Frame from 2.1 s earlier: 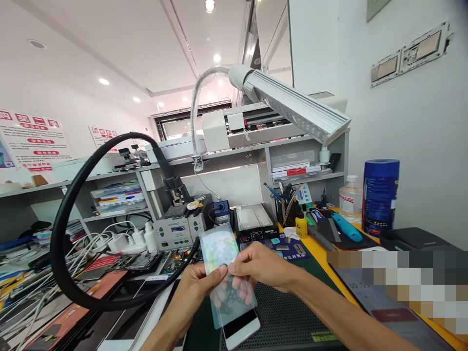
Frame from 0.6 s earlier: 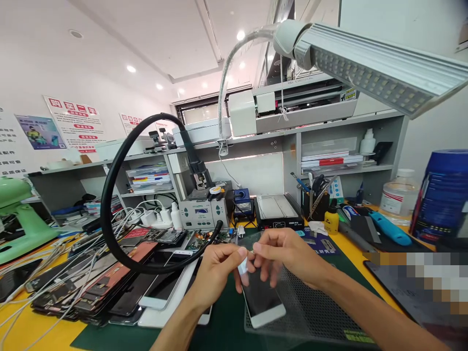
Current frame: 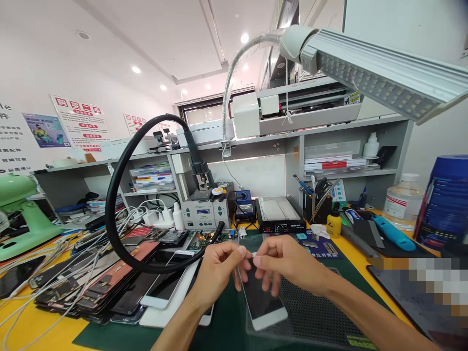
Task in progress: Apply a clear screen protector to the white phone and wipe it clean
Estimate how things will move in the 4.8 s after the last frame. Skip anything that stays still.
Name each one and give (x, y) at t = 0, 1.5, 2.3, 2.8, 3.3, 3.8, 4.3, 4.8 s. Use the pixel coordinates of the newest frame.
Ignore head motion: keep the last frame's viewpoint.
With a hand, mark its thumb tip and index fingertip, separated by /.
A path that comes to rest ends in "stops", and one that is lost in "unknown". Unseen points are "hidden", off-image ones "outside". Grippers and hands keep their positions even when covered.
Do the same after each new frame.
clear screen protector: (263, 291) (264, 290) (240, 222) (275, 213) (273, 213) (273, 213) (294, 209) (294, 207)
left hand: (249, 250)/(250, 263) (247, 247)/(251, 274) (209, 222)/(212, 219) (216, 226)/(218, 224) (218, 227)/(223, 228) (219, 228)/(226, 232) (221, 229)/(226, 232) (223, 230)/(228, 235)
right hand: (253, 258)/(258, 264) (260, 240)/(262, 259) (269, 233)/(268, 239) (280, 214)/(278, 216) (276, 217)/(275, 219) (275, 218)/(275, 221) (301, 217)/(305, 210) (306, 219)/(304, 221)

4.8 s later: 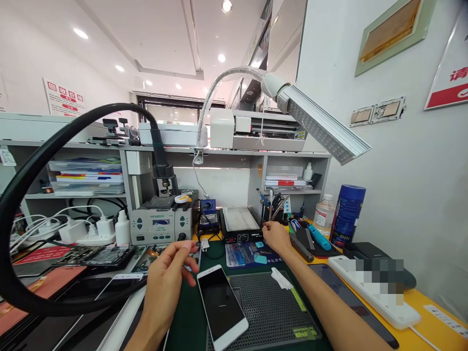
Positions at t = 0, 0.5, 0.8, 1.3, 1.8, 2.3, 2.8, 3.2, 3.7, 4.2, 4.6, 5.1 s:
white phone: (221, 304) (221, 304) (221, 304) (221, 304) (224, 313) (232, 308) (251, 312) (252, 317) (252, 317) (252, 317) (252, 317) (242, 313)
clear screen protector: (255, 216) (257, 214) (257, 208) (261, 195) (253, 197) (247, 198) (221, 212) (193, 247) (149, 261) (146, 265) stops
left hand: (190, 243)/(194, 248) (192, 243)/(195, 247) (196, 244)/(195, 247) (204, 269)/(214, 250) (199, 336)/(246, 289) (218, 337)/(235, 299) outside/(250, 302) (220, 260)/(221, 264) (163, 267)/(163, 261) (154, 267)/(158, 268) (186, 268)/(192, 279) (214, 339)/(227, 287)
right hand: (264, 228)/(262, 230) (267, 225)/(265, 231) (269, 220)/(267, 223) (274, 207)/(272, 206) (272, 208)/(266, 210) (271, 208)/(266, 211) (255, 217)/(252, 219) (228, 244)/(225, 250) (225, 248)/(223, 254) (227, 247)/(225, 253) (261, 227)/(271, 235) (281, 279)/(284, 275)

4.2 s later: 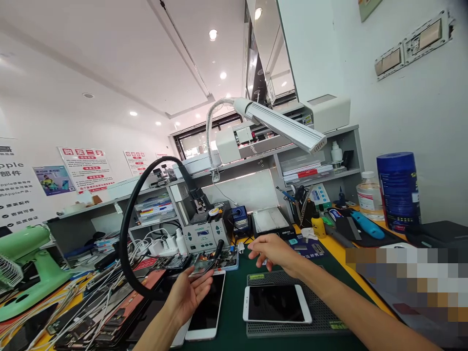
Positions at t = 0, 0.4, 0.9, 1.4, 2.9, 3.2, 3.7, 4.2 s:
small white cleaning wipe: (316, 274) (316, 274) (315, 273) (284, 263) (274, 280) (258, 283) (250, 285) (249, 292)
left hand: (201, 266)/(205, 268) (217, 265)/(226, 273) (247, 319)/(257, 281) (253, 314)/(257, 275) (248, 312)/(251, 274) (247, 312)/(250, 278) (247, 312)/(244, 287) (247, 312)/(245, 291)
right hand: (249, 246)/(249, 252) (281, 225)/(291, 231) (315, 273)/(317, 269) (281, 264)/(282, 262) (270, 282)/(277, 279) (255, 285)/(260, 282) (253, 281)/(252, 287) (254, 291)/(252, 297)

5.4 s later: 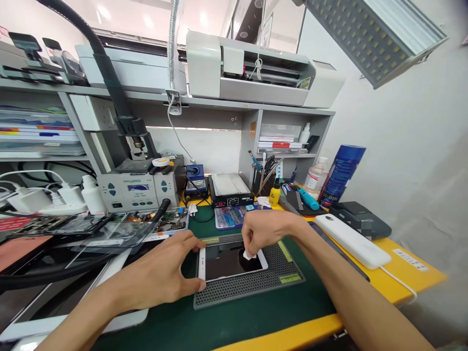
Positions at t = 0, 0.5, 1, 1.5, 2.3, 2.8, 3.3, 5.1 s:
small white cleaning wipe: (250, 255) (251, 250) (231, 247) (201, 309) (215, 251) (212, 247) (214, 242) (225, 251)
left hand: (203, 280)/(204, 251) (203, 282)/(204, 251) (201, 284)/(203, 254) (184, 264)/(203, 254) (214, 243)/(214, 248) (211, 242)/(209, 247) (205, 241)/(212, 243) (195, 239)/(199, 242)
right hand: (250, 258)/(251, 255) (251, 247)/(255, 250) (234, 246)/(236, 249) (201, 296)/(206, 296) (217, 251)/(211, 243) (217, 248)/(219, 250) (216, 251)/(211, 236) (236, 250)/(233, 260)

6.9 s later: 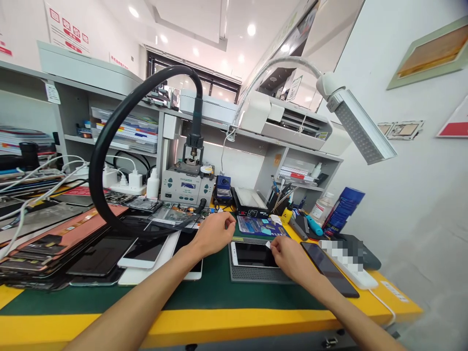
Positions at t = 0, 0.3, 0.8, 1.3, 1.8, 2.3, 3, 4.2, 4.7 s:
small white cleaning wipe: (269, 245) (249, 247) (255, 251) (237, 260) (261, 246) (251, 250) (239, 260) (238, 276) (265, 243)
right hand: (275, 247)/(274, 253) (257, 250)/(254, 254) (259, 251)/(258, 259) (246, 263)/(242, 269) (266, 244)/(265, 250) (255, 249)/(252, 256) (245, 257)/(243, 264) (251, 270)/(241, 277) (271, 241)/(268, 244)

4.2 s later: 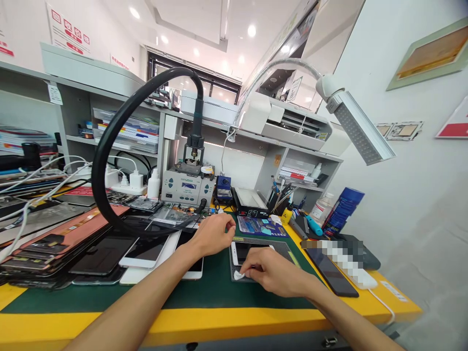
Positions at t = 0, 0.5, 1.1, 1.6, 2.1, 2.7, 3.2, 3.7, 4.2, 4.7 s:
small white cleaning wipe: (238, 275) (265, 242) (272, 256) (258, 258) (274, 254) (222, 257) (275, 240) (272, 249) (283, 273) (274, 253)
right hand: (251, 269)/(241, 276) (271, 241)/(268, 244) (282, 257)/(277, 262) (265, 258)/(259, 262) (281, 258)/(277, 265) (230, 264)/(224, 268) (283, 241)/(278, 244) (281, 249)/(273, 251) (291, 271)/(285, 274) (281, 257)/(276, 263)

